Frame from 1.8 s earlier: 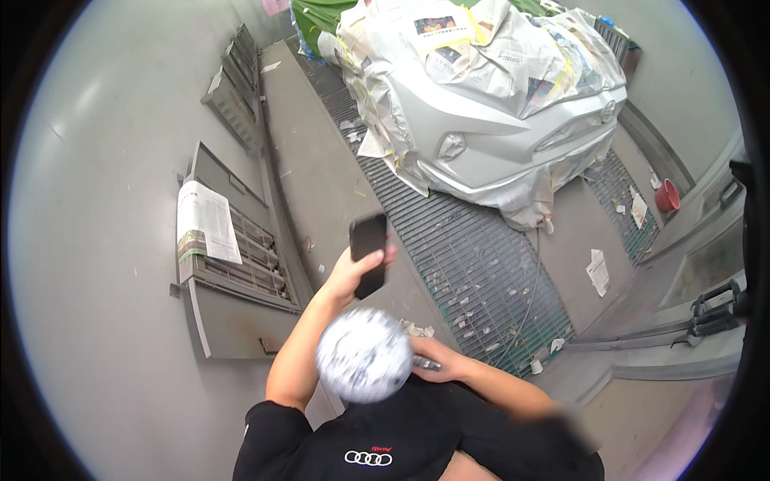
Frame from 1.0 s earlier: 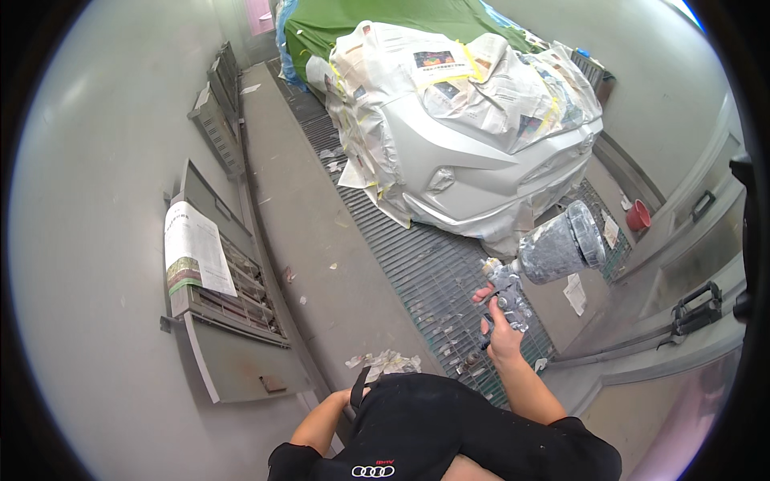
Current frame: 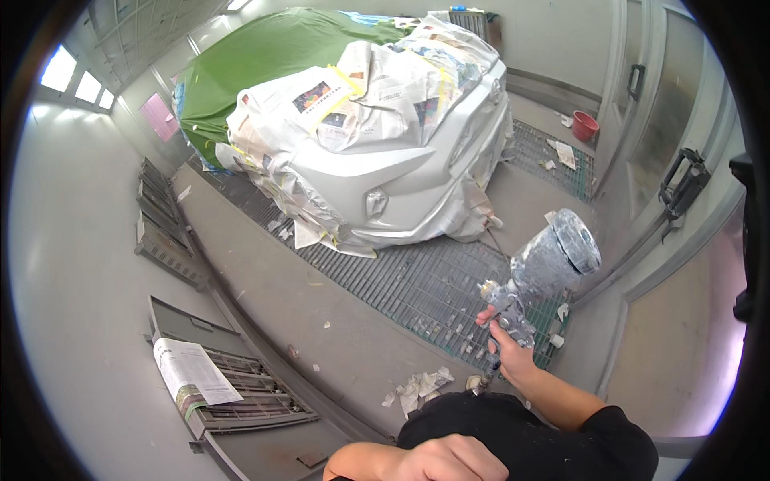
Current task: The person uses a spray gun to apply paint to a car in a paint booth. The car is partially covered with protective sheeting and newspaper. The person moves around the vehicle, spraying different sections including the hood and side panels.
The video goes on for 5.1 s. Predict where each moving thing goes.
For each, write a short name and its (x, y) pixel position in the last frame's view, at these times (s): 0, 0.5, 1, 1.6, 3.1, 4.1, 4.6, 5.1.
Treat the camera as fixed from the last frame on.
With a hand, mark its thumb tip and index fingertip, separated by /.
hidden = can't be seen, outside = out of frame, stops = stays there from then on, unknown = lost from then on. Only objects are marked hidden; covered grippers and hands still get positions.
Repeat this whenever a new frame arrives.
paint spray gun with cup: (527, 283) (535, 280) (527, 282) (515, 282) (416, 227) (447, 204) (457, 216) (453, 238)
left hand: outside outside/(429, 479) outside outside (333, 190)/(368, 192) (419, 248)/(424, 262) (421, 246)/(424, 258) (418, 149)/(447, 173)
right hand: (493, 323)/(491, 309) (499, 322)/(498, 309) (494, 325)/(492, 309) (484, 325)/(483, 310) (391, 255)/(385, 254) (437, 237)/(463, 229) (447, 234)/(467, 229) (410, 241)/(414, 237)

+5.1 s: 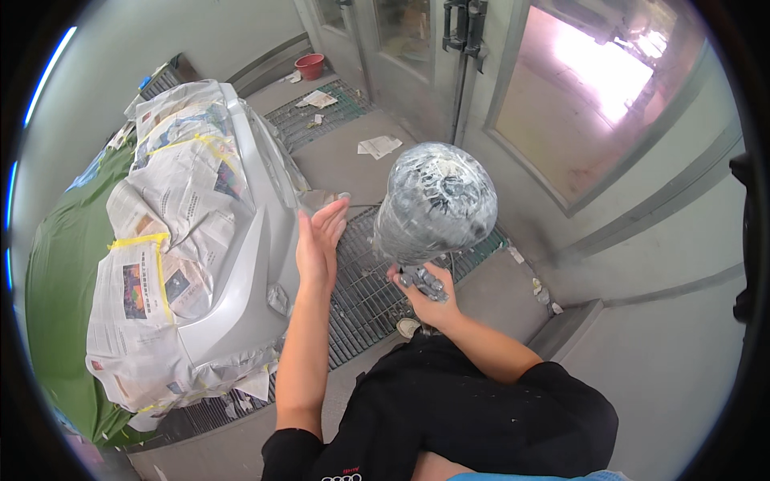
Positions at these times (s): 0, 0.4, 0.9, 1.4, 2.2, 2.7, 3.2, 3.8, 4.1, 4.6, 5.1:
paint spray gun with cup: (421, 234) (431, 216) (437, 200) (444, 195) (438, 236) (444, 169) (400, 246) (361, 312) (363, 322) stops
gray air hose: (363, 207) (363, 207) (363, 207) (363, 207) (407, 266) (447, 320) (378, 325) (334, 389) stops
left hand: (300, 213)/(341, 202) (409, 264)/(422, 275) (436, 255)/(451, 255) (433, 252)/(450, 258) (350, 181)/(401, 189) (434, 328)/(430, 327) (358, 349)/(356, 351) (367, 342)/(377, 335) (365, 347)/(372, 341) stops
right hand: (398, 277)/(395, 272) (418, 254)/(424, 245) (424, 225)/(429, 209) (425, 224)/(429, 215) (417, 282)/(414, 275) (446, 171)/(432, 166) (388, 230)/(380, 226) (352, 325)/(353, 322) (354, 328)/(354, 326) stops

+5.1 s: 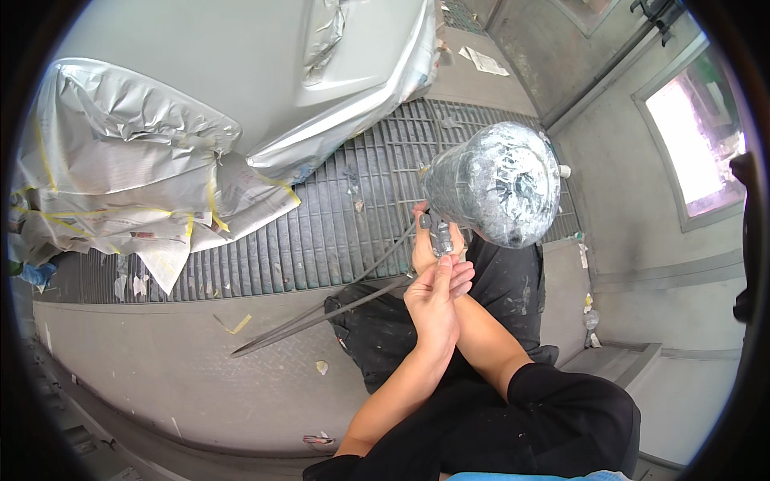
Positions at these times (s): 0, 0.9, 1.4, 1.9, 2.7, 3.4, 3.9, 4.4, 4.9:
paint spray gun with cup: (463, 202) (409, 140) (315, 175) (425, 129) (369, 142) (449, 86) (419, 78) (302, 90) (393, 20)
gray air hose: (295, 329) (303, 361) (304, 373) (336, 327) (326, 371) (366, 348) (357, 359) (353, 374) (361, 366)
left hand: (445, 256)/(458, 255) (254, 381)/(248, 396) (257, 394)/(250, 412) (280, 348)/(269, 364) (250, 386)/(249, 407) (300, 353)/(292, 370) (271, 369)/(269, 389) (273, 390)/(275, 408) (289, 372)/(284, 388)
right hand: (417, 213)/(423, 212) (385, 179)/(384, 180) (301, 219)/(306, 214) (401, 161)/(402, 163) (353, 193)/(349, 186) (431, 129)/(430, 128) (403, 125)/(404, 127) (290, 151)/(298, 143) (374, 75)/(382, 81)

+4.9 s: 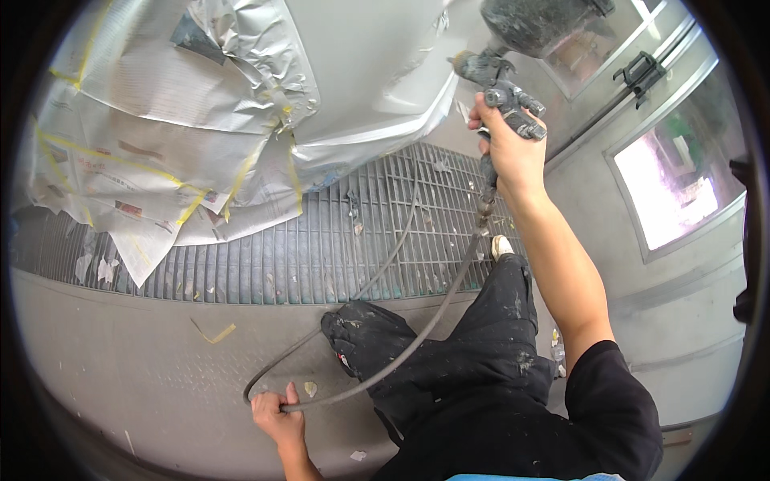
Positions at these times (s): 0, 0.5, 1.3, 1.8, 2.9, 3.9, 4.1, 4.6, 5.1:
paint spray gun with cup: (503, 66) outside outside hidden hidden hidden outside outside (344, 206)
gray air hose: (379, 375) (398, 370) (398, 378) (305, 394) (373, 392) (385, 370) (385, 366) (189, 341) (182, 363)
left hand: (289, 387)/(284, 405) (297, 388)/(294, 408) (224, 363)/(224, 394) (181, 347)/(178, 371) (217, 331)/(206, 356) (237, 336)/(217, 356) (219, 336)/(206, 354) (136, 374)/(137, 390) (115, 401)/(113, 411)
right hand: (479, 97)/(477, 104) (431, 0)/(432, 15) (518, 13)/(511, 23) unknown

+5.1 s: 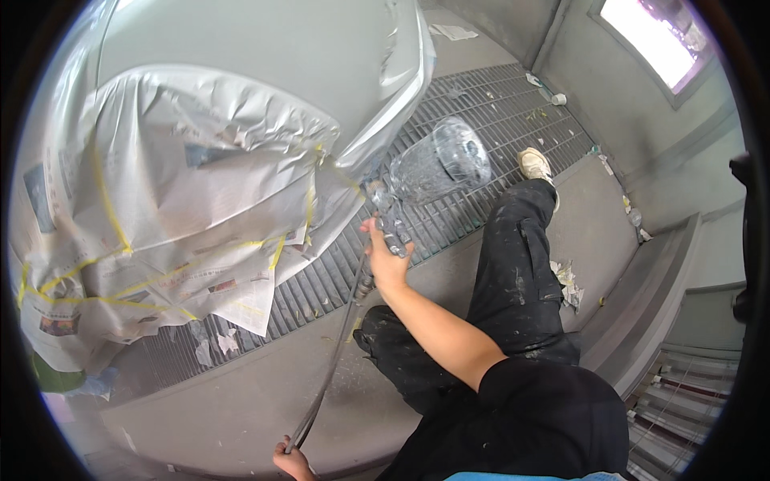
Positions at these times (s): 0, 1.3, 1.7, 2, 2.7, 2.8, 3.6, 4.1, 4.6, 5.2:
paint spray gun with cup: (403, 186) (425, 129) (445, 27) outside (464, 26) (459, 36) outside outside outside outside
gray air hose: (330, 373) (506, 248) (510, 147) (501, 115) (522, 203) (524, 209) (517, 143) (501, 138) (507, 166) (502, 133)
left hand: (288, 438)/(289, 447) (515, 294)/(529, 311) (534, 192)/(536, 205) (527, 164)/(528, 176) (535, 260)/(540, 274) (537, 269)/(542, 283) (534, 211)/(533, 227) (532, 204)/(532, 220) (537, 235)/(536, 247) (533, 196)/(532, 211)
right hand: (371, 220)/(373, 215) (448, 129)/(436, 114) (454, 51)/(448, 43) (448, 6)/(443, 3) (471, 43)/(468, 46) (468, 55)/(465, 58) (467, 7)/(467, 9) outside (460, 9)/(455, 15) outside

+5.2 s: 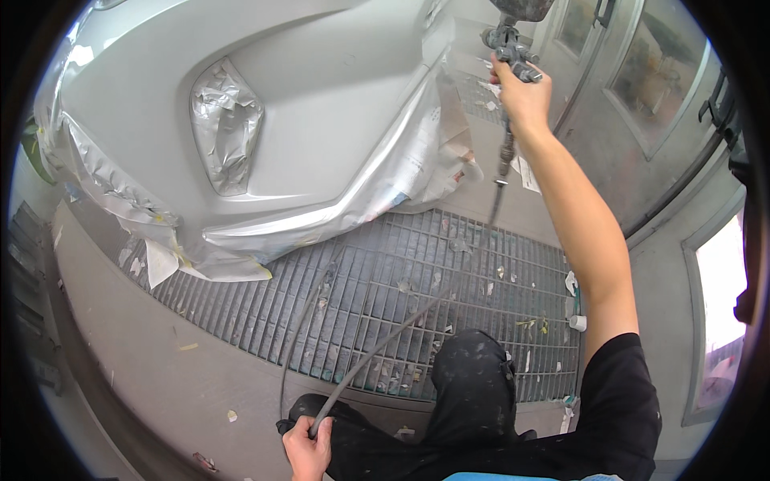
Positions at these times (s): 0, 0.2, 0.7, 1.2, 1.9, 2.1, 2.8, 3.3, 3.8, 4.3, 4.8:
paint spray gun with cup: (508, 38) (450, 44) (286, 88) (499, 3) outside hidden outside (289, 181) (407, 71) outside outside
gray air hose: (391, 335) (361, 334) (340, 380) (441, 314) (423, 466) (459, 441) (555, 320) (458, 444) (562, 381) (592, 262) (587, 151)
left hand: (328, 420)/(322, 427) (310, 430)/(309, 436) (311, 442)/(306, 446) (346, 417)/(331, 430) outside outside outside outside outside (613, 356)/(606, 391) (612, 223)/(616, 258)
right hand: (486, 60)/(487, 67) (423, 71)/(424, 77) (278, 136)/(289, 143) (490, 31)/(492, 39) outside unknown

